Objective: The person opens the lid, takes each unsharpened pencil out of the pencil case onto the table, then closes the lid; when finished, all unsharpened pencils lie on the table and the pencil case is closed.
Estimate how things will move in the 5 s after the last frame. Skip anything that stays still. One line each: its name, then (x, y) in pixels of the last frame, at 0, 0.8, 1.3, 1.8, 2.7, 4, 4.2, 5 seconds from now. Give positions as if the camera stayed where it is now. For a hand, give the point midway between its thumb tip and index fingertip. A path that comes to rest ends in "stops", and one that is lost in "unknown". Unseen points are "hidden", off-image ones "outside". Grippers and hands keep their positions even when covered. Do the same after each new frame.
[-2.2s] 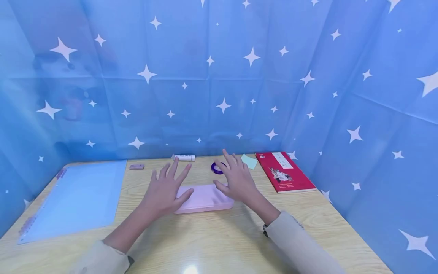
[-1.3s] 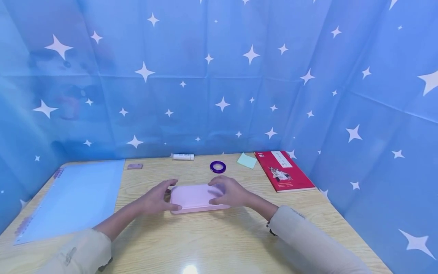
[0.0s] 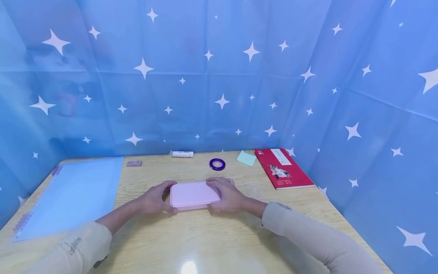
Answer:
pink pencil case: (196, 196) (195, 195) (194, 195) (195, 194) (200, 190) stops
right hand: (212, 195) (212, 194) (212, 194) (213, 192) (221, 170) (226, 180) (228, 180) (224, 185)

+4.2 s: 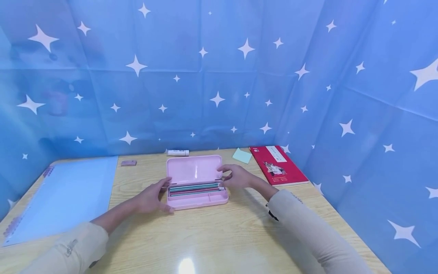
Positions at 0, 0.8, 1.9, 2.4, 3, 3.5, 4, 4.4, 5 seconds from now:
green striped pencil: hidden hidden hidden hidden (195, 187) (197, 188) (204, 193) (209, 201) (210, 208)
right hand: (224, 178) (220, 184) (218, 188) (219, 187) (220, 185) (226, 186) (234, 191) (238, 199) (238, 204)

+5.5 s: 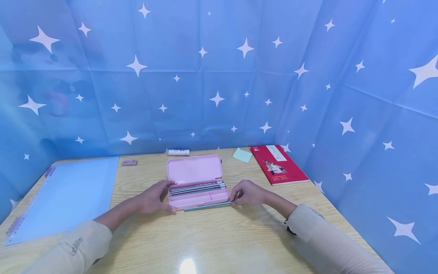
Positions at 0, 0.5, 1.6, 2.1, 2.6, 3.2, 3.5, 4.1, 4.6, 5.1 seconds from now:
green striped pencil: hidden hidden hidden hidden hidden hidden (197, 186) (198, 184) (200, 182) (209, 178)
right hand: (237, 204) (237, 203) (238, 202) (233, 191) (225, 186) (224, 186) (224, 186) (225, 181) (225, 175) (234, 170)

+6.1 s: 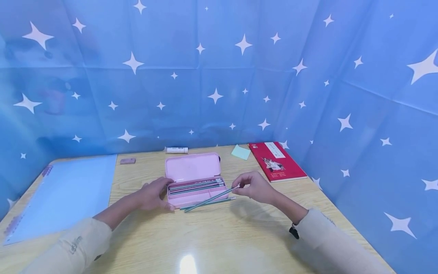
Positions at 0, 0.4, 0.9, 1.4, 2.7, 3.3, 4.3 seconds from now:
right hand: (237, 190) (240, 198) (241, 201) (238, 202) (237, 200) (225, 185) (223, 185)

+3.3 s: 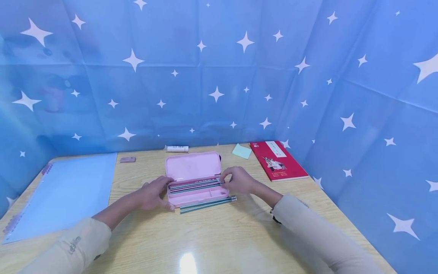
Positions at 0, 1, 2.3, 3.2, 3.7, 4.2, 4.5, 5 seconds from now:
red striped pencil: hidden hidden hidden hidden (196, 184) (199, 184) (202, 183) (212, 179)
right hand: (226, 184) (224, 185) (225, 185) (226, 186) (225, 186) (225, 180) (228, 178) (237, 174)

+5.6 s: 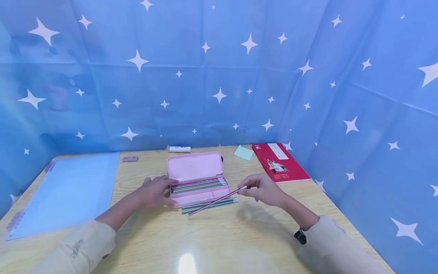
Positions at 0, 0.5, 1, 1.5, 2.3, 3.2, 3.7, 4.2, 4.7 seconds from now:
red striped pencil: (217, 201) (216, 205) (214, 207) stops
right hand: (244, 190) (245, 202) (245, 206) (244, 205) (243, 204) (239, 195) (228, 186) stops

